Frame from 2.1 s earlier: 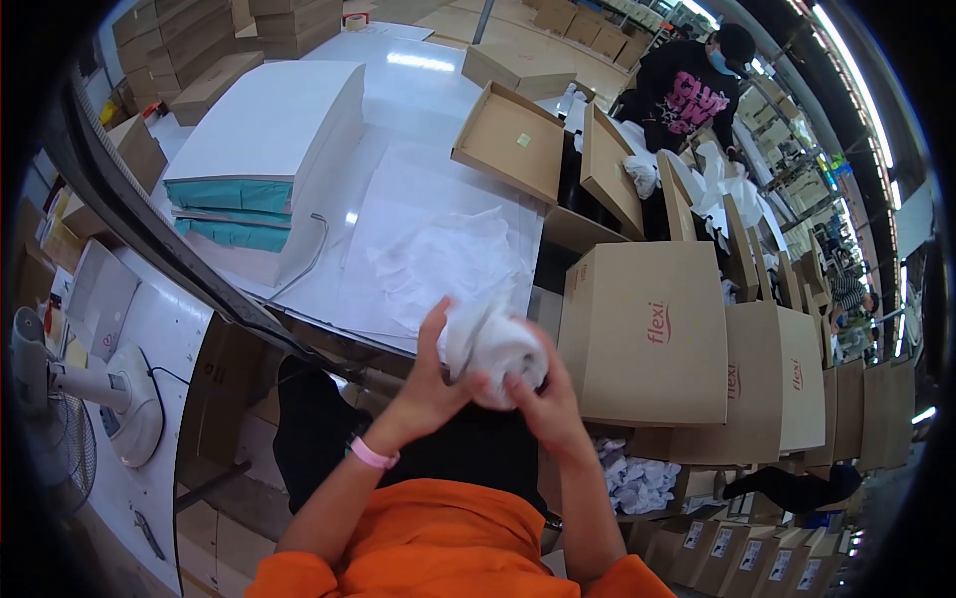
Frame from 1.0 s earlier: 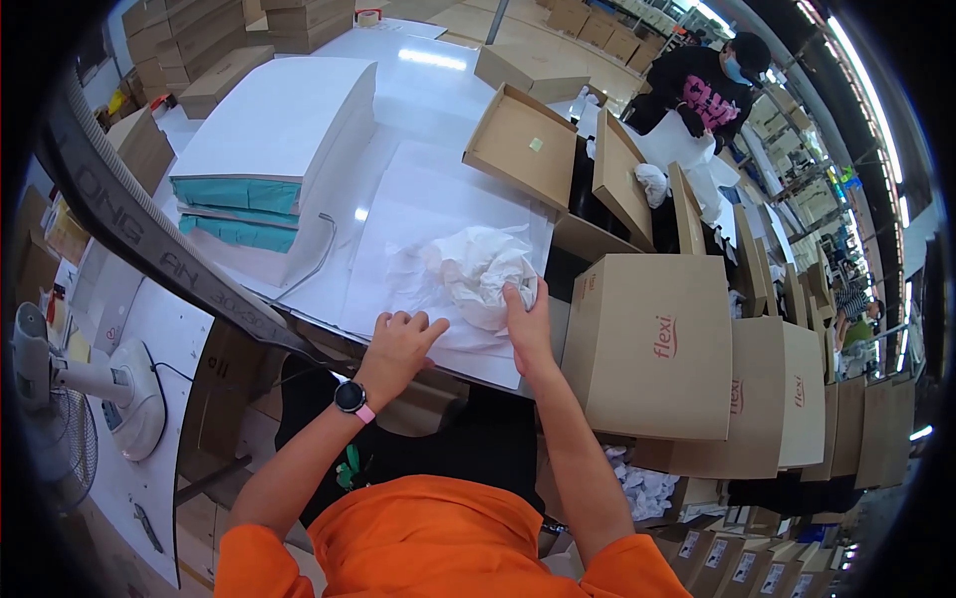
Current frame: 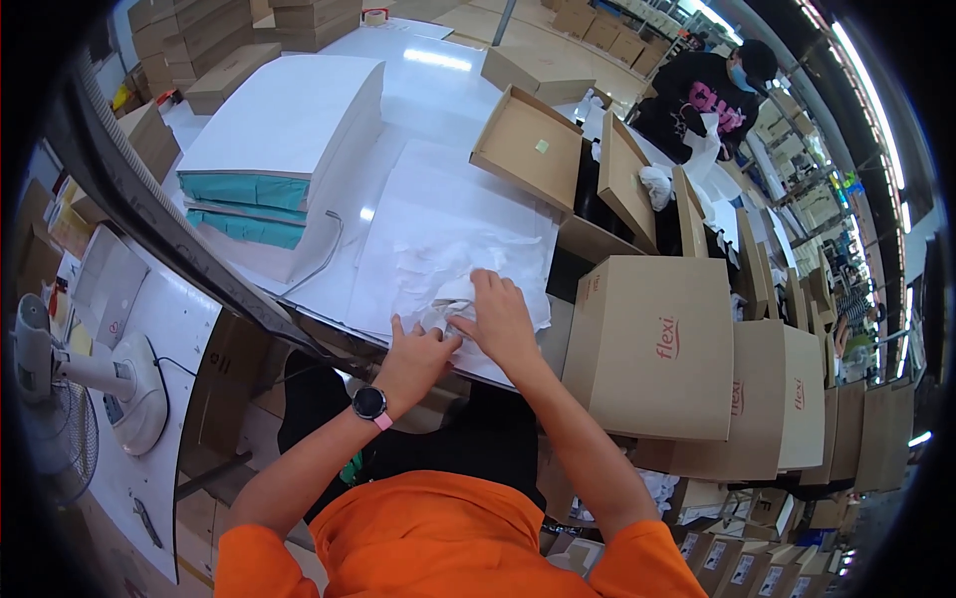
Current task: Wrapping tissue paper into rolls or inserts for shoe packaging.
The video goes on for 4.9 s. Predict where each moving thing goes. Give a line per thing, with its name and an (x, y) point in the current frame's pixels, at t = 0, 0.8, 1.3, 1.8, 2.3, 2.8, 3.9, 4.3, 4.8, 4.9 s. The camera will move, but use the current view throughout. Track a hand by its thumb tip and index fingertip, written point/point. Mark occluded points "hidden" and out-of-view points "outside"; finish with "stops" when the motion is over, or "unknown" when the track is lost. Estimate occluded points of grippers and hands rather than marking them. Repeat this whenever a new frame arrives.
crumpled white paper wad: (456, 302) (460, 307) (473, 306) (491, 302) (494, 300) (493, 302) (472, 311) (476, 322) stops
thin white tissue sheet: (460, 281) (460, 281) (460, 281) (508, 311) (522, 316) (521, 320) (499, 319) (498, 329) stops
left hand: (446, 365)/(447, 347) (452, 374)/(448, 364) (461, 355)/(450, 352) (472, 340)/(472, 331) (472, 334)/(474, 320) (471, 344)/(477, 319) (459, 378)/(460, 296) (460, 382)/(467, 302) (467, 364)/(474, 335) (466, 362)/(476, 337)
right hand: (457, 323)/(469, 279) (490, 334)/(468, 302) (492, 352)/(471, 304) (488, 375)/(516, 356) (525, 352)/(527, 346) (535, 369)/(530, 358) (484, 359)/(487, 321) (493, 367)/(491, 337) (496, 367)/(489, 331) (500, 364)/(495, 329)

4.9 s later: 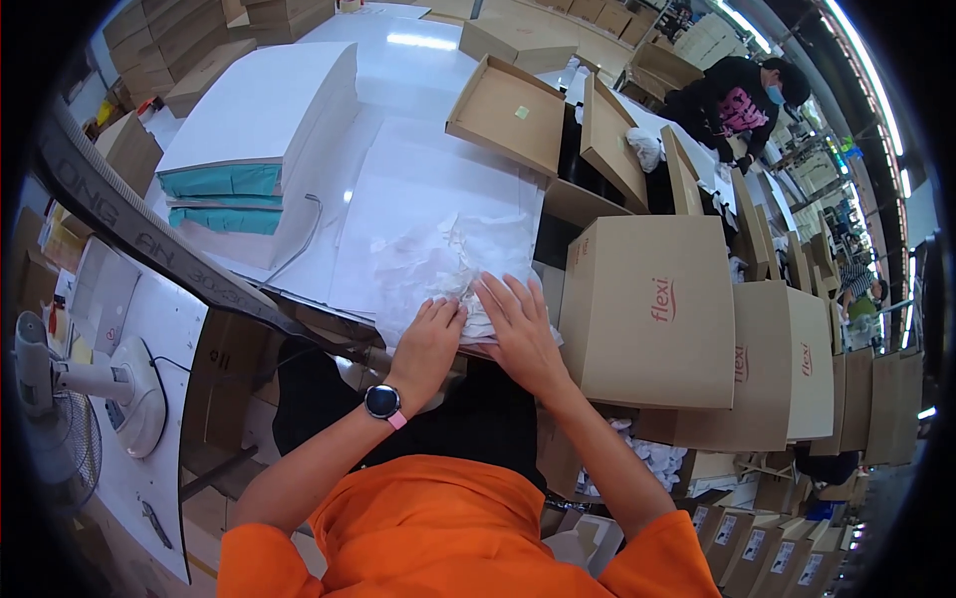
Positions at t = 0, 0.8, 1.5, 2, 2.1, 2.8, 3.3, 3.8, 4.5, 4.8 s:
thin white tissue sheet: (457, 284) (448, 280) (458, 265) (462, 284) (457, 280) (453, 265) (447, 242) (407, 248) (456, 371) (453, 367)
left hand: (456, 335)/(465, 308) (474, 337)/(475, 295) (466, 295)/(471, 263) (450, 311)/(458, 286) (449, 308)/(455, 282) (451, 284)/(447, 270) (438, 232)/(439, 226) (429, 294)/(426, 280) (471, 337)/(487, 343) (466, 353)/(482, 355)
right hand: (491, 335)/(483, 297) (467, 294)/(479, 271) (484, 286)/(474, 252) (477, 311)/(471, 283) (474, 303)/(467, 283) (466, 291)/(462, 261) (458, 256)/(455, 225) (443, 289)/(444, 276) (474, 426)/(451, 401) (470, 436)/(445, 423)

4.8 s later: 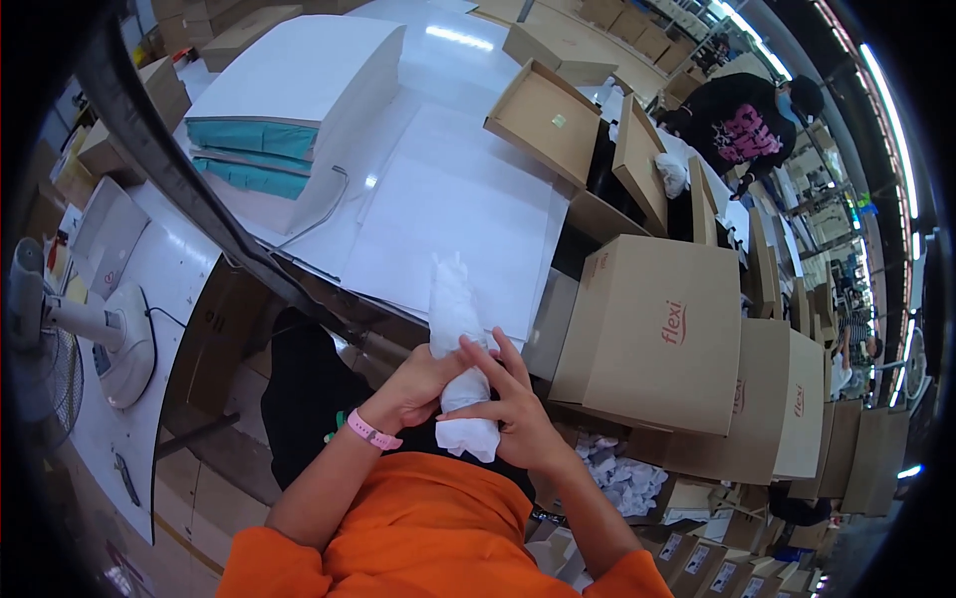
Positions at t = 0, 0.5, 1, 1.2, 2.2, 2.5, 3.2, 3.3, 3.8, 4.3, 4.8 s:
thin white tissue sheet: (462, 359) (470, 381) (463, 395) (446, 385) (442, 416) (448, 400) (439, 382) (447, 385) (448, 427) (456, 408) (460, 417)
left hand: (477, 347)/(490, 351) (482, 411)/(484, 402) (445, 485)/(475, 415) (449, 453)/(476, 402) (450, 428)/(467, 405) (453, 421)/(466, 385) (455, 397)/(434, 351) (456, 411)/(429, 354) (436, 469)/(447, 385) (449, 419)/(463, 374) (465, 446)/(462, 371)
right hand: (469, 432)/(447, 415) (447, 451)/(500, 373) (427, 463)/(477, 390) (425, 442)/(494, 361) (452, 420)/(443, 376) (461, 412)/(485, 357) (460, 408)/(464, 382) (462, 410)/(479, 375) (463, 449)/(464, 401) (457, 420)/(471, 379) (455, 445)/(475, 370)

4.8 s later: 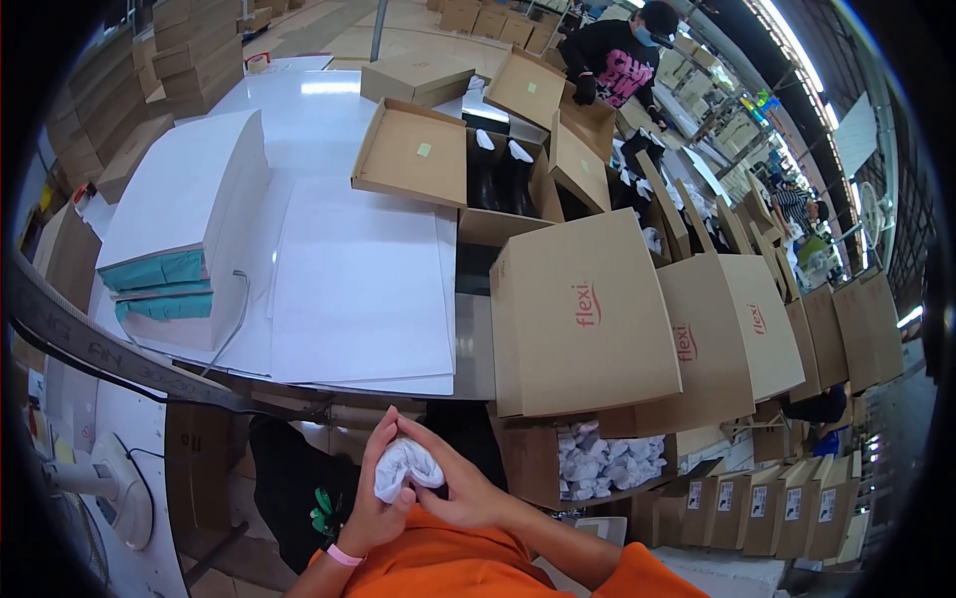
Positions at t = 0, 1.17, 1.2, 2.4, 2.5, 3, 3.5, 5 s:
thin white tissue sheet: (406, 466) (393, 469) (394, 468) (562, 466) hidden hidden hidden hidden
thin white tissue sheet: hidden hidden hidden hidden hidden hidden (591, 455) (377, 443)
left hand: (417, 492)/(393, 425) (399, 483)/(378, 419) (392, 476)/(374, 414) (403, 478)/(406, 472) (402, 480)/(406, 474) (397, 476)/(402, 474) (389, 475)/(394, 474) (369, 475)/(357, 428)
right hand: (415, 492)/(404, 420) (403, 467)/(387, 439) (405, 477)/(393, 437) (555, 474)/(554, 471) (565, 480)/(568, 476) (556, 460)/(585, 462) (575, 449)/(588, 460) (432, 442)/(424, 418)

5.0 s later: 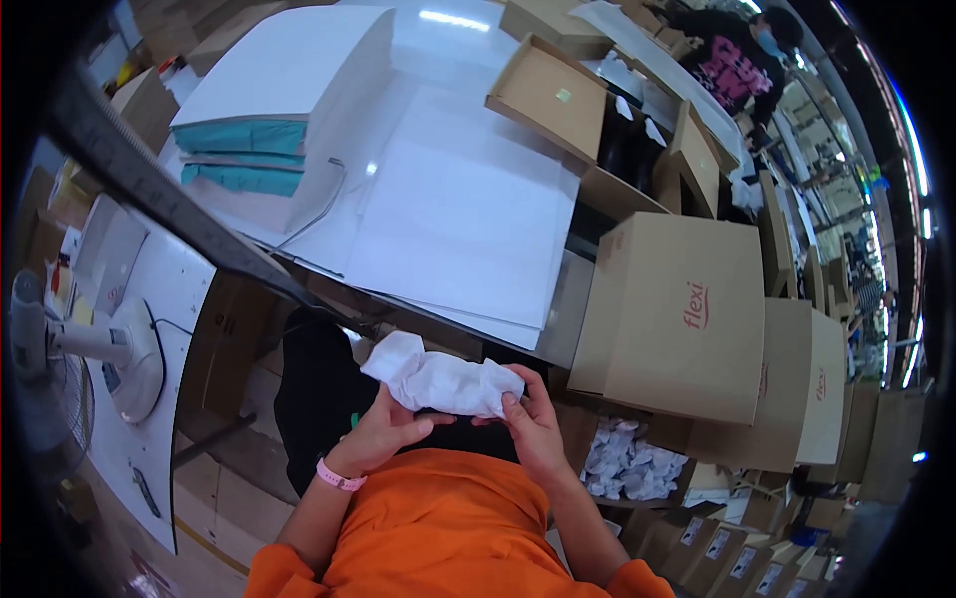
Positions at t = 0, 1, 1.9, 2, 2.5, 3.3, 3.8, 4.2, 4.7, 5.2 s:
thin white tissue sheet: (445, 381) (444, 376) (465, 389) (483, 384) (483, 380) (509, 321) (470, 250) stops
crumpled white stuffing paper: hidden hidden hidden hidden (443, 380) (421, 312) (463, 285) (529, 292) (459, 358) (437, 365)
left hand: (429, 414)/(427, 359) (391, 358)/(425, 345) (446, 385)/(451, 356) (440, 380)/(449, 359) (399, 366)/(440, 342) (394, 322)/(428, 310) (446, 292)/(450, 275) (444, 269)/(391, 237) (456, 367)/(435, 314) (384, 342)/(403, 332)
right hand: (505, 397)/(503, 369) (425, 424)/(465, 371) (541, 381)/(526, 368) (560, 369)/(541, 354) (563, 381)/(549, 369) (602, 314)/(617, 287) (463, 302)/(485, 258) (541, 305)/(548, 274) (498, 362)/(493, 357) (497, 397)/(505, 374)

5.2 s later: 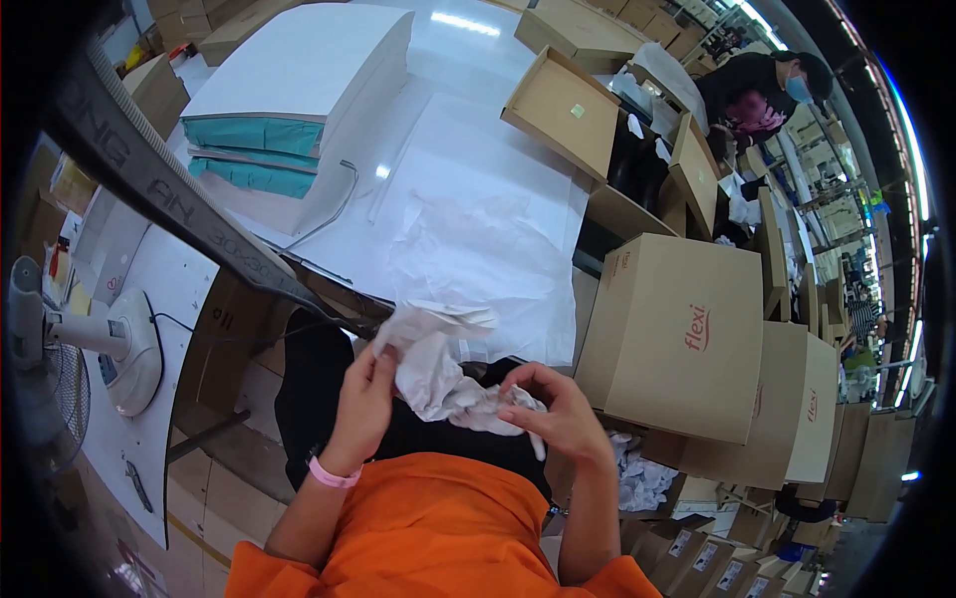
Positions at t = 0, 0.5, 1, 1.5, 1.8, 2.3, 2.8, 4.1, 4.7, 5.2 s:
crumpled white stuffing paper: (445, 377) (430, 376) (459, 363) (472, 389) (491, 374) (445, 373) (389, 393) hidden (492, 249) hidden
smooth white paper sheet: (296, 63) (296, 63) (296, 63) (296, 63) (296, 63) (296, 63) (265, 74) (538, 306) (470, 374) (480, 420)
left hand: (394, 352)/(412, 342) (362, 340)/(391, 315) (458, 409)/(438, 340) (396, 387)/(390, 346) (401, 392)/(406, 390) (379, 424)/(384, 412) (396, 469)/(401, 446) (492, 400)/(495, 363) (444, 376)/(481, 348) (511, 519)/(523, 386)
right hand: (504, 411)/(511, 388) (511, 433)/(511, 428) (454, 437)/(486, 358) (583, 362)/(570, 352) (621, 347)/(617, 341) (594, 297)/(584, 295) (354, 107)/(353, 100) (546, 458)/(563, 448) (490, 419)/(554, 343) (525, 465)/(526, 430)

